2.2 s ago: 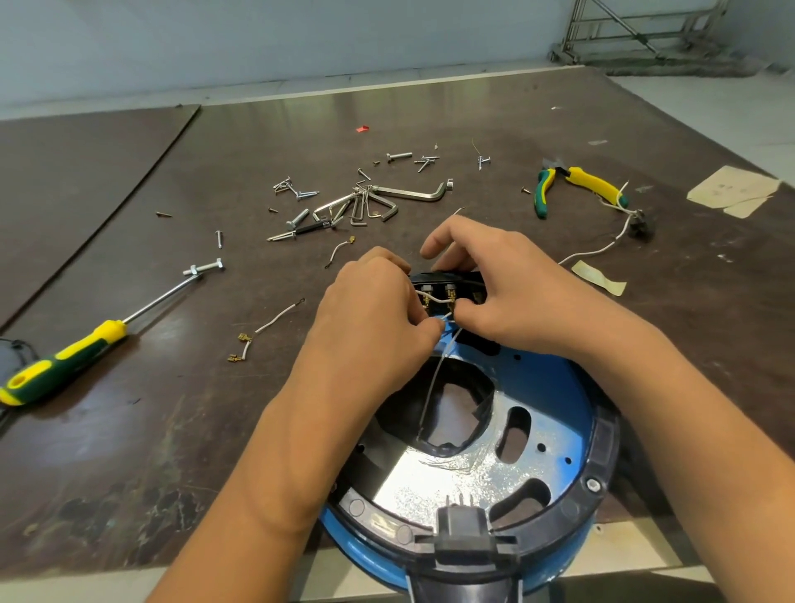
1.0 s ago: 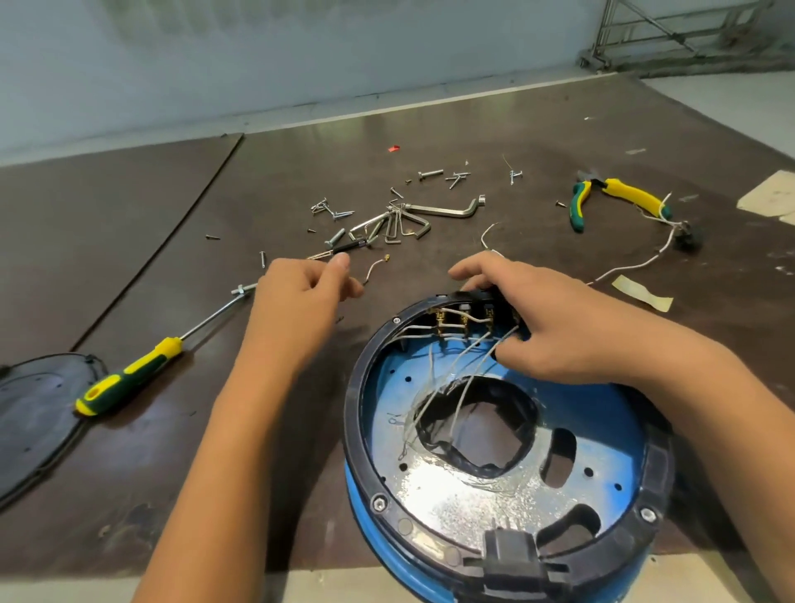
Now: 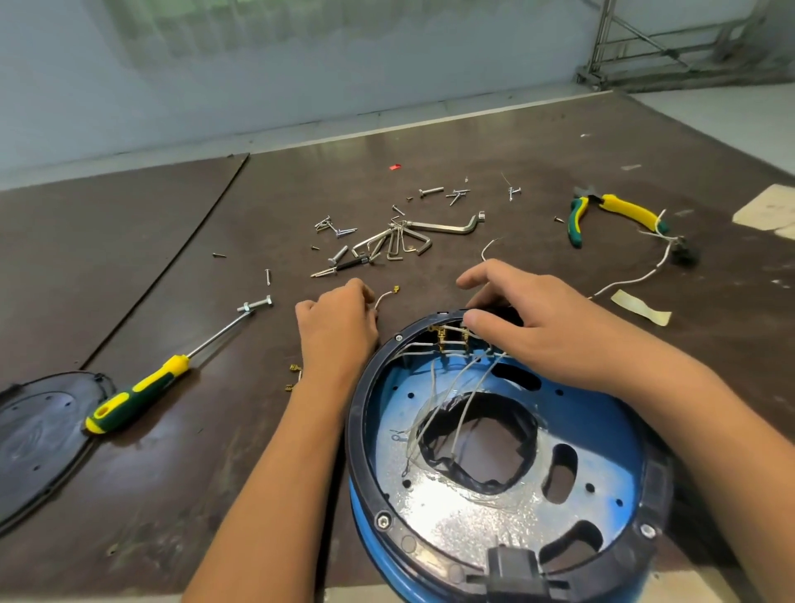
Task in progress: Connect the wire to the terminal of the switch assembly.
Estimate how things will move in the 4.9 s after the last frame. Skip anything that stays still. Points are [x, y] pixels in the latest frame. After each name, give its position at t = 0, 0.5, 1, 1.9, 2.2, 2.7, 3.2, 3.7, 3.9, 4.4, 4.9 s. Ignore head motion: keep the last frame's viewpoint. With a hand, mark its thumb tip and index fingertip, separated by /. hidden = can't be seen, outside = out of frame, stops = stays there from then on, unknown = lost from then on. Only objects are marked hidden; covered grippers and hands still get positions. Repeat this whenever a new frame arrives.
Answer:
round blue and black appliance housing: [507, 463] [503, 461] [505, 468] [496, 463] [497, 460] [489, 458] [488, 461] [486, 458] [484, 459] [480, 458] [479, 455]
short white wire with one brass terminal: [383, 297] [440, 292] [525, 325] [528, 379] [503, 355] [522, 375] [518, 357] [511, 355] [509, 351] [505, 348] [504, 345]
left hand: [369, 300]/[372, 292] [415, 312]/[425, 294] [504, 347]/[510, 323] [545, 376]/[518, 402] [514, 381]/[499, 394] [517, 365]/[498, 388] [506, 358]/[489, 353] [510, 353]/[491, 361] [506, 348]/[489, 354] [509, 343]/[486, 343] [505, 340]/[481, 346]
right hand: [464, 312]/[453, 281] [486, 272]/[471, 246] [535, 301]/[523, 283] [508, 357]/[516, 369] [508, 360]/[509, 361] [529, 366]/[504, 279] [514, 357]/[493, 292] [526, 348]/[495, 294] [517, 348]/[494, 294] [513, 347]/[493, 295] [521, 337]/[495, 297]

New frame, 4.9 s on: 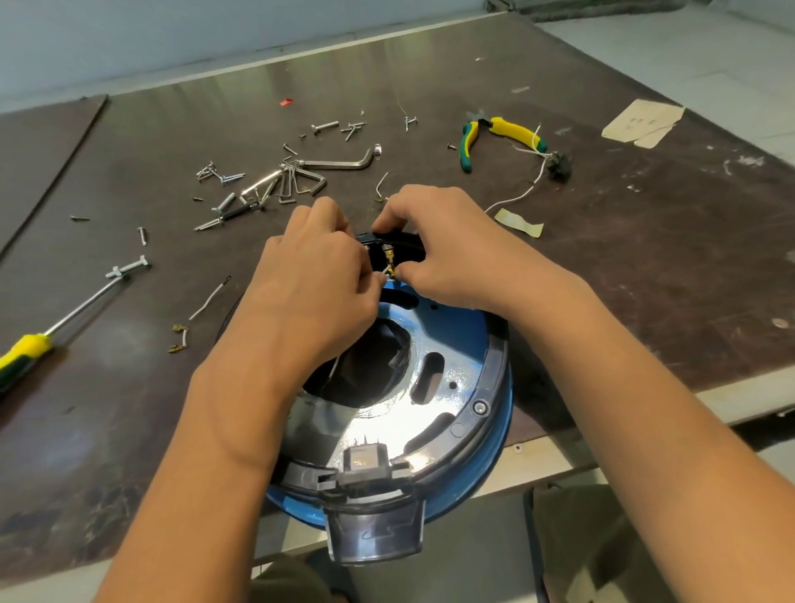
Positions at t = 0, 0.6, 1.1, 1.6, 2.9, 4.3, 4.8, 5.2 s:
round blue and black appliance housing: [369, 379] [369, 377] [373, 377] [374, 363] [350, 371] stops
short white wire with one brass terminal: [386, 271] [387, 268] [388, 268] [357, 293] stops
white wire with several brass terminals: [199, 311] [199, 311] [199, 311] hidden [318, 260] [321, 288] [339, 275] [330, 275]
left hand: [383, 265]/[363, 275] [386, 261]/[364, 271] [376, 250]/[350, 289] [200, 246]/[209, 245] [305, 305]/[311, 294] [301, 346]/[316, 345] [307, 320]/[314, 317] [325, 355]/[323, 336]
right hand: [401, 261]/[374, 224] [386, 262]/[368, 219] [391, 261]/[372, 223] [397, 253]/[368, 220] [334, 315]/[318, 309] [327, 341]/[337, 366] [313, 301]/[311, 302] [297, 318]/[299, 324]

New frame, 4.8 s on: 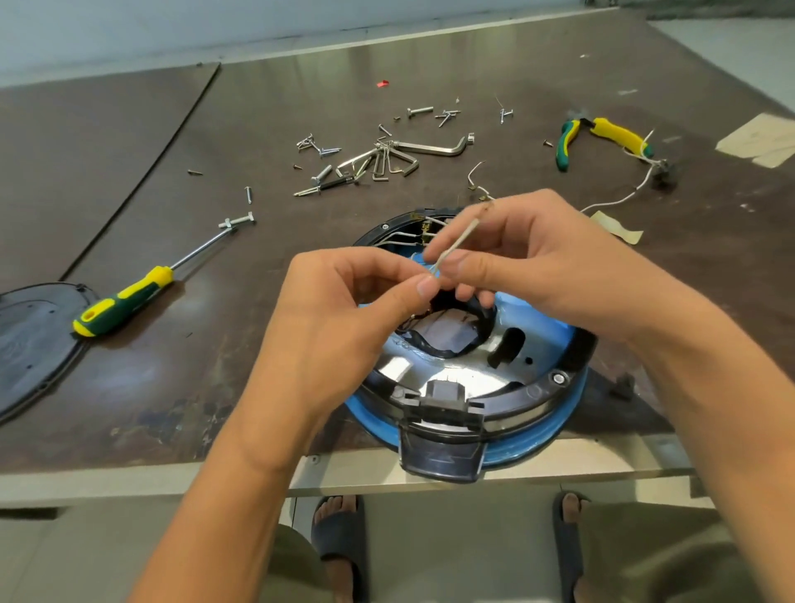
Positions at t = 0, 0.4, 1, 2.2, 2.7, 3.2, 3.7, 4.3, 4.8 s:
white wire with several brass terminals: [450, 250] [443, 248] [395, 243] [396, 242] [416, 254] [431, 314] [426, 327] stops
left hand: [433, 284]/[436, 282] [452, 315]/[447, 300] [409, 264]/[424, 259] [429, 262]/[432, 268] [445, 275]/[439, 286] [466, 332]/[446, 363] [471, 333]/[442, 367] [471, 339]/[436, 372] [463, 338]/[418, 371]
right hand: [444, 266]/[433, 269] [427, 279]/[427, 286] [450, 246]/[451, 263] [452, 257]/[445, 286] [448, 300]/[451, 308] [451, 360]/[464, 368] [450, 364]/[460, 376] [453, 365]/[460, 377] [455, 371]/[463, 381]

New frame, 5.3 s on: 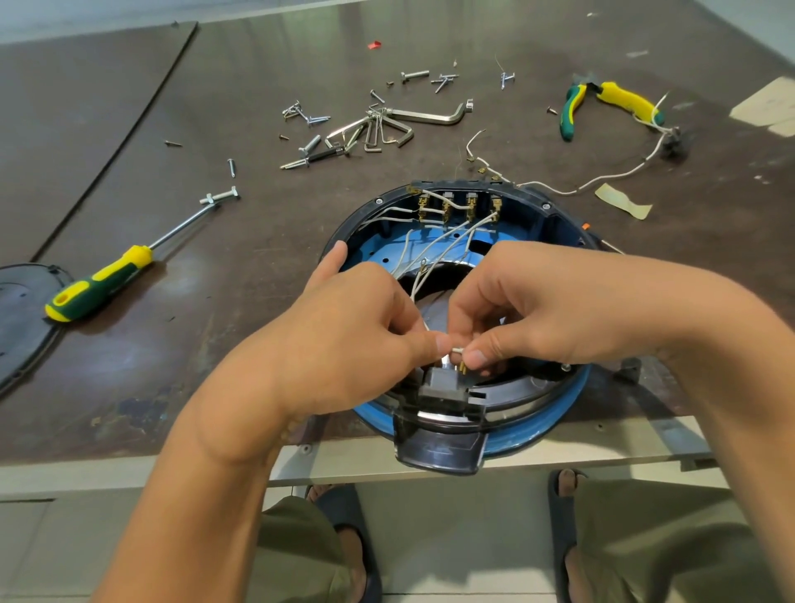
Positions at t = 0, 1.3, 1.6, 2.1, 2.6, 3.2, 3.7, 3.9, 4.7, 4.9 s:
left hand: [457, 328]/[404, 367] [437, 339]/[433, 368] [427, 339]/[434, 370] [418, 346]/[431, 368] [474, 365]/[476, 353] [446, 418]/[443, 374] [437, 411]/[436, 374] [437, 411]/[437, 376] [431, 407]/[438, 372] [434, 406]/[440, 365]
right hand: [455, 363]/[460, 369] [452, 362]/[450, 360] [450, 345]/[458, 365] [456, 362]/[433, 335] [453, 353]/[432, 330] [455, 356]/[429, 301] [446, 356]/[441, 309] [443, 351]/[427, 318] [439, 359]/[446, 370] [438, 360]/[452, 373]

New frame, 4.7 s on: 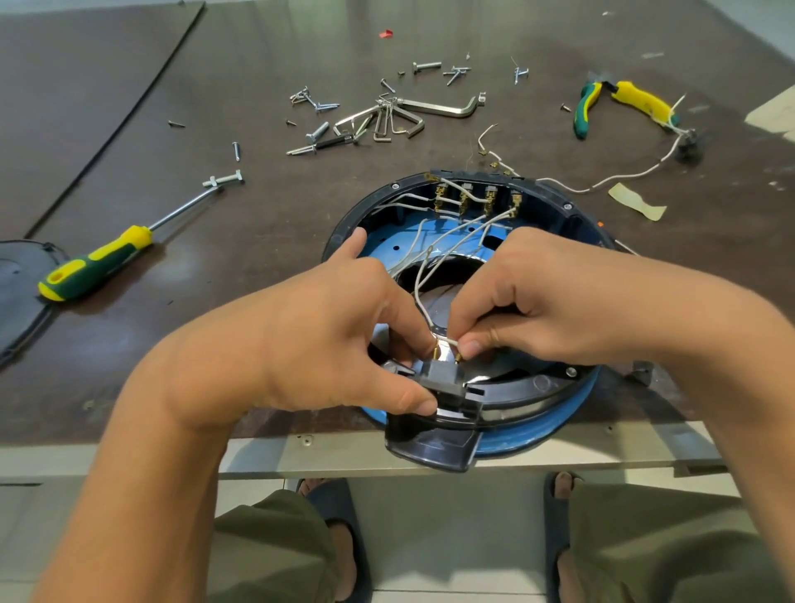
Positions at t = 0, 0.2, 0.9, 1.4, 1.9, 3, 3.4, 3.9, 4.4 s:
white wire with several brass terminals: [425, 313] [425, 313] [426, 313] [426, 308] [424, 310] [423, 309] [438, 329] [436, 328] [432, 324]
left hand: [444, 401]/[450, 366] [448, 400]/[451, 359] [454, 405]/[455, 370] [448, 398]/[445, 368] [448, 397]/[418, 379] [452, 394]/[450, 356] [456, 394]/[466, 324] stops
right hand: [451, 352]/[458, 364] [449, 353]/[464, 367] [452, 356]/[464, 367] [435, 331]/[446, 348] [416, 343]/[453, 361] [441, 326]/[463, 346] [442, 338]/[460, 353] [450, 333]/[463, 352] [444, 327]/[474, 352]

